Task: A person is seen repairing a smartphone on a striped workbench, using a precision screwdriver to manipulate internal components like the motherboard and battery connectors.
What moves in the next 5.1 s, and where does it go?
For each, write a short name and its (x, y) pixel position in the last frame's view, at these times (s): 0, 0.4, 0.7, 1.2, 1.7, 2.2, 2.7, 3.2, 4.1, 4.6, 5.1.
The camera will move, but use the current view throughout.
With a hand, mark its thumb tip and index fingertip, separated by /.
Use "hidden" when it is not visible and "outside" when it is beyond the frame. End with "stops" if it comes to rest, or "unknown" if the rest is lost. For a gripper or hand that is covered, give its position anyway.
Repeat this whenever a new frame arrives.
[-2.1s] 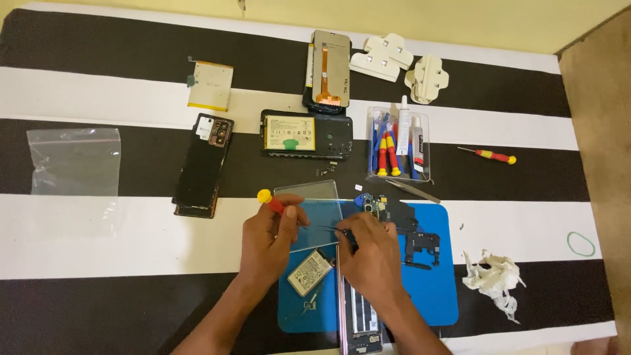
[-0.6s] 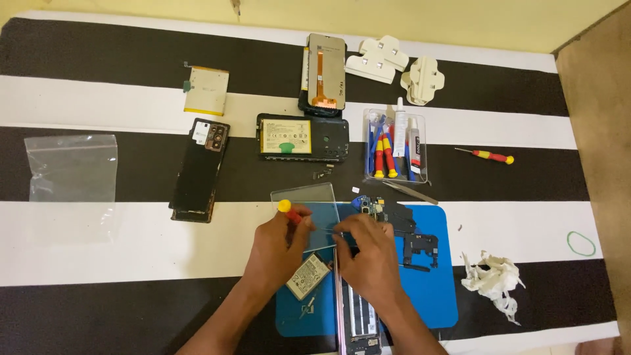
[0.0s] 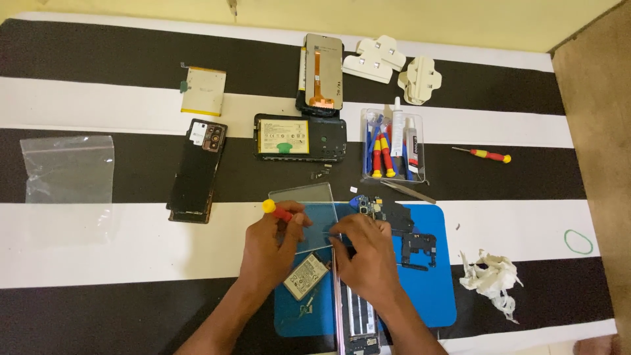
red and yellow precision screwdriver: (283, 215) (291, 216) (281, 212) (281, 212) (283, 214) (283, 213) (284, 214) (286, 215) (311, 236) stops
dark fine-tipped tweezers: (338, 235) (341, 234) (346, 234) (338, 241) (336, 241) (342, 232) (346, 232) (345, 234) (390, 248) (372, 247) (393, 259)
left hand: (300, 217)/(304, 215) (305, 220)/(308, 215) (297, 214)/(299, 208) (297, 214)/(300, 208) (299, 216)/(302, 210) (299, 215)/(301, 209) (300, 216)/(302, 209) (302, 217)/(304, 210) (329, 243)/(329, 234) stops
right hand: (333, 238)/(331, 233) (337, 234)/(335, 232) (343, 235)/(339, 231) (332, 240)/(329, 236) (330, 238)/(326, 235) (337, 232)/(336, 229) (343, 232)/(340, 228) (341, 233)/(338, 231) (399, 251)/(380, 247) (375, 251)/(363, 248) (399, 261)/(383, 259)

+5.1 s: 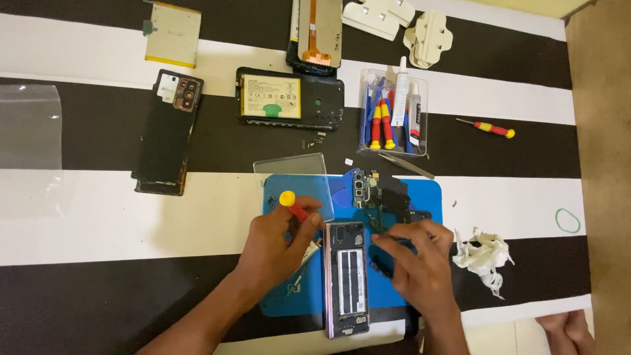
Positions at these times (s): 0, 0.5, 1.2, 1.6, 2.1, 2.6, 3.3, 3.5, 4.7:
red and yellow precision screwdriver: (298, 211) (299, 212) (300, 212) (299, 211) (300, 212) (301, 213) (300, 213) (301, 214) (313, 223)
dark fine-tipped tweezers: (388, 238) (368, 247) (366, 245) (365, 244) (364, 244) (363, 241) (357, 239) (355, 241) (350, 242)
left hand: (317, 219)/(318, 208) (318, 220)/(319, 209) (317, 220)/(320, 211) (317, 220)/(319, 213) (318, 220)/(320, 210) (318, 221)/(319, 213) (318, 221)/(320, 211) (319, 221)/(320, 211) (330, 232)/(332, 225)
right hand: (395, 240)/(378, 238) (362, 258)/(356, 249) (366, 250)/(353, 245) (370, 247)/(351, 243) (366, 245)/(350, 243) (364, 246)/(351, 241) (363, 243)/(350, 241) (360, 246)/(350, 241) (356, 243)/(351, 240)

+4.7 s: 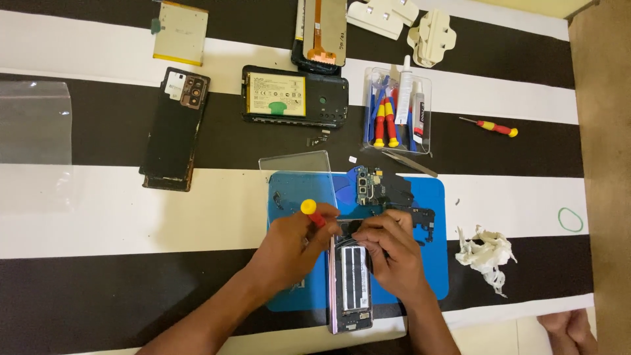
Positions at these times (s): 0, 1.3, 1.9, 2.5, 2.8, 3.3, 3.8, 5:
red and yellow precision screwdriver: (317, 219) (323, 220) (323, 220) (326, 226) (327, 227) (327, 227) (323, 224) (329, 232)
left hand: (335, 227)/(336, 222) (339, 230)/(341, 226) (340, 231)/(342, 224) (340, 235)/(344, 226) (340, 236)/(345, 224) (341, 235)/(345, 224) (338, 231)/(342, 222) (343, 243)/(347, 227)

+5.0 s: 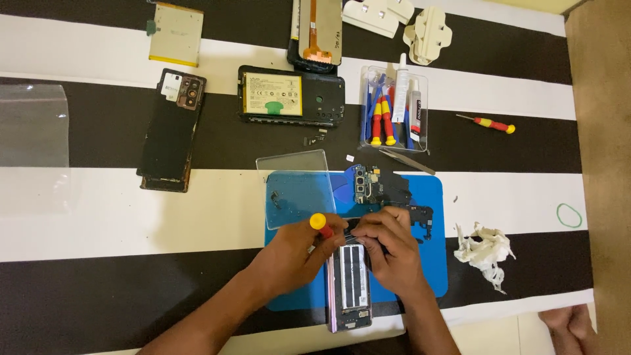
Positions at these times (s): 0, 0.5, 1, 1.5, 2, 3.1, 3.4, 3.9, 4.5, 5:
red and yellow precision screwdriver: (326, 231) (327, 231) (328, 232) (328, 231) (328, 231) (328, 232) (328, 233) (330, 233) (348, 237) (355, 236)
dark fine-tipped tweezers: (355, 236) (355, 236) (356, 236) (355, 236) (356, 235) (356, 236) (357, 236) (358, 235) (412, 220) hidden
left hand: (340, 241)/(345, 225) (340, 239)/(343, 224) (340, 240)/(344, 225) (340, 239)/(344, 224) (340, 238)/(343, 226) (340, 241)/(344, 227) (340, 240)/(342, 228) (341, 240)/(344, 233) (344, 243)/(349, 229) (342, 238)/(357, 232)
right hand: (360, 236)/(354, 232) (360, 237)/(354, 232) (361, 237)/(354, 232) (360, 236)/(354, 232) (362, 236)/(356, 232) (359, 236)/(355, 234) (361, 236)/(355, 234) (363, 237)/(358, 233) (405, 225)/(414, 206) (357, 240)/(355, 231)

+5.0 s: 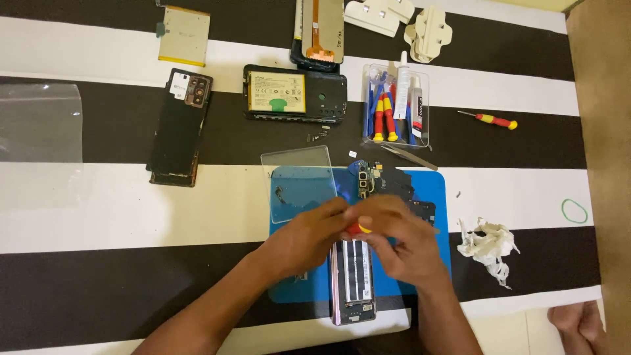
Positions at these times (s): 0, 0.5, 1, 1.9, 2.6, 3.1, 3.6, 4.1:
red and yellow precision screwdriver: (357, 228) (358, 233) (355, 236) (351, 233) (357, 233) (352, 236) (356, 230) (345, 234)
left hand: (345, 231)/(359, 224) (349, 234)/(359, 226) (350, 233)/(356, 227) (357, 242)/(354, 223) (348, 232)/(352, 216) (357, 243)/(353, 224) (349, 230)/(350, 225) (339, 235)/(337, 231)
right hand: (359, 231)/(356, 221) (368, 229)/(360, 231) (362, 232)/(355, 233) (355, 229)/(348, 231) (365, 233)/(360, 234) (356, 234)/(350, 235) (358, 234)/(355, 230) (353, 237)/(344, 246)

